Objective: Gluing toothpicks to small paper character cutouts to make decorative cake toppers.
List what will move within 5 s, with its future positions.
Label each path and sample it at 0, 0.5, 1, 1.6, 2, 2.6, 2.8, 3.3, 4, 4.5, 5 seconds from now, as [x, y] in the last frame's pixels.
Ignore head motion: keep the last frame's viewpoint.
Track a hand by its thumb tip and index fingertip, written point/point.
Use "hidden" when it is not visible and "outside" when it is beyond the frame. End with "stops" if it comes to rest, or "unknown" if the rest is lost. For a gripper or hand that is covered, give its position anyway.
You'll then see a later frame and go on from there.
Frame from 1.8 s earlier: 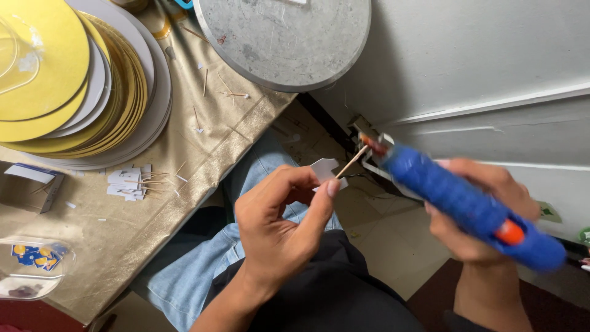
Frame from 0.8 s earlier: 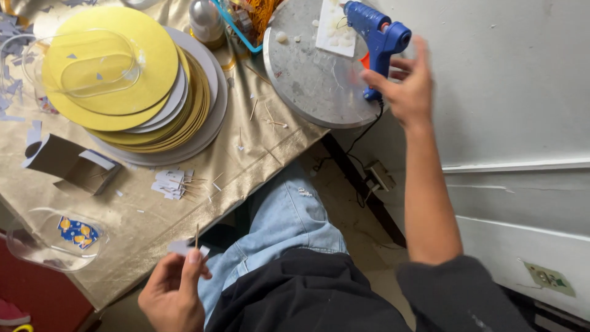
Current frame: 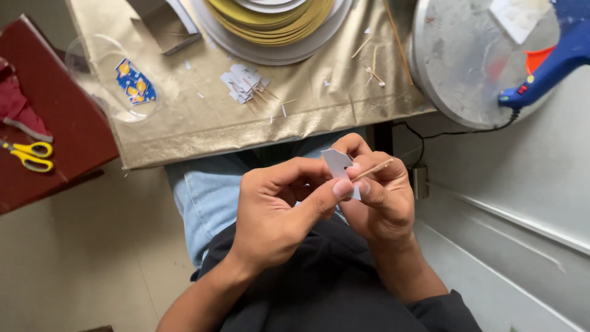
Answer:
white-backed paper cutout: [339, 168] [303, 158] [300, 165] [303, 172] [303, 173] [298, 171] [294, 172] [260, 156] [237, 166] [232, 168] [233, 177]
wooden toothpick: [372, 171] [361, 176] [325, 176] [311, 186] [310, 185] [308, 182] [306, 182] [282, 175] [260, 181] [252, 178] [240, 182]
left hand: [340, 186]/[342, 178] [297, 167]/[304, 172] [283, 177]/[292, 180] [277, 194]/[284, 187] [278, 194]/[285, 180] [282, 192]/[283, 186] [281, 190]/[282, 182] [254, 168]/[259, 167] [237, 173]/[241, 175] [225, 178]/[229, 179] [211, 189]/[222, 190]
right hand: [366, 189]/[355, 180] [358, 190]/[358, 188] [330, 192]/[332, 191] [318, 193]/[321, 189] [317, 189]/[320, 187] [313, 188]/[316, 187] [310, 190]/[314, 189] [337, 184]/[326, 171] [418, 164]/[426, 162] [318, 166]/[316, 158] [251, 188]/[250, 186]

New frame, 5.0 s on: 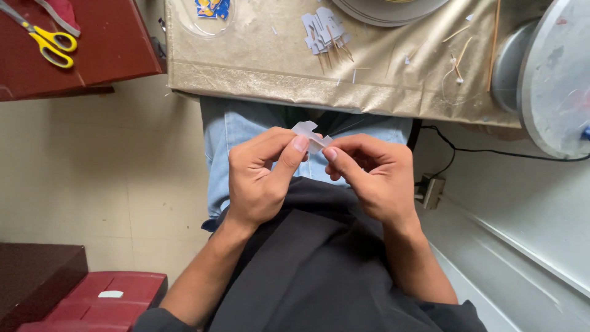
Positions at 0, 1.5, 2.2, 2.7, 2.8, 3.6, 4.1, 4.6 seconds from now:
white-backed paper cutout: [311, 135] [332, 19] hidden hidden hidden hidden hidden hidden
wooden toothpick: [319, 143] [339, 44] hidden hidden hidden hidden hidden hidden
left hand: [301, 140]/[306, 145] [282, 30]/[273, 49] [289, 45]/[275, 55] [288, 52]/[277, 52] [292, 59]/[281, 46] [289, 62]/[284, 49] [287, 41]/[275, 51] [281, 43]/[276, 51]
right hand: [331, 154]/[327, 151] [343, 59]/[347, 54] outside outside outside outside outside [307, 54]/[313, 55]

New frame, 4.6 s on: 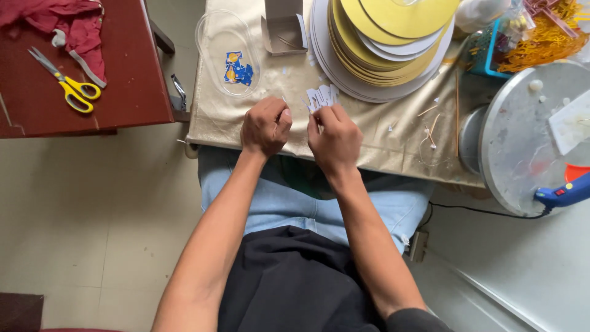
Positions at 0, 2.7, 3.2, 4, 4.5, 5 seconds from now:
blue and white toothpick box: hidden hidden outside outside [264, 112] [266, 98]
right hand: [309, 121]/[314, 122] outside outside outside [267, 132]/[262, 83] [351, 151]/[354, 149]

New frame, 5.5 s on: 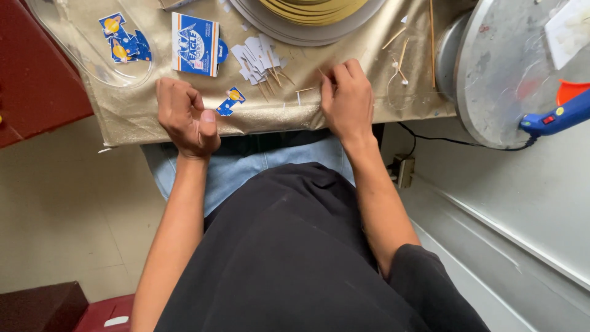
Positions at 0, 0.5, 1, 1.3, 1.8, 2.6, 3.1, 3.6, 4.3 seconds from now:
bunch of used toothpicks: [399, 44] [399, 44] [396, 38] [400, 29] [382, 32] [397, 43] [405, 11] [408, 2] outside
right hand: [323, 77]/[329, 76] [350, 66]/[354, 67] [348, 52]/[354, 55] [398, 33]/[396, 38] [382, 33]/[392, 38] [398, 48]/[402, 50] [413, 13]/[414, 12] outside outside

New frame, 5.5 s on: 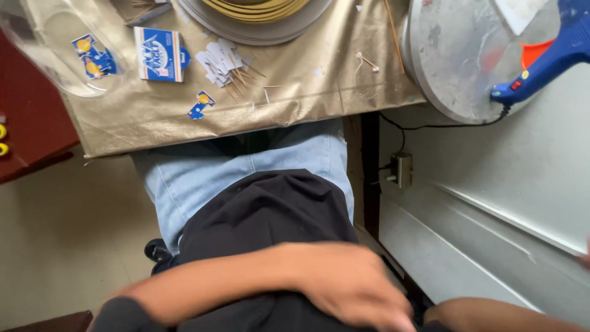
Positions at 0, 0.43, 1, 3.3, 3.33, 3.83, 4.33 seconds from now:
open, nearly empty cardboard box: [143, 10] [143, 10] [143, 10] outside outside outside outside
left hand: [394, 330]/[390, 329] [135, 237]/[149, 248] [192, 240]/[198, 241] [171, 276]/[181, 269] [166, 272]/[177, 264] [110, 239]/[127, 227] [174, 140]/[173, 141]

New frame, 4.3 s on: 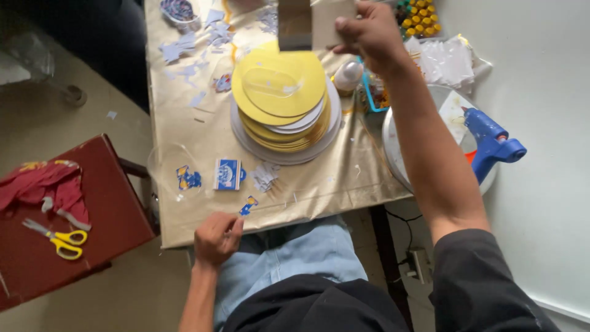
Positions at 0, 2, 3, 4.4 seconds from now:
blue and white toothpick box: [228, 174] [228, 174] [228, 174] [278, 185]
left hand: [237, 220]/[235, 222] [247, 194]/[237, 199] [239, 195]/[237, 202] [281, 203]/[277, 196]
right hand: [335, 23]/[329, 18] [492, 200]/[485, 201] [271, 183]/[264, 176] [284, 197]/[280, 175]

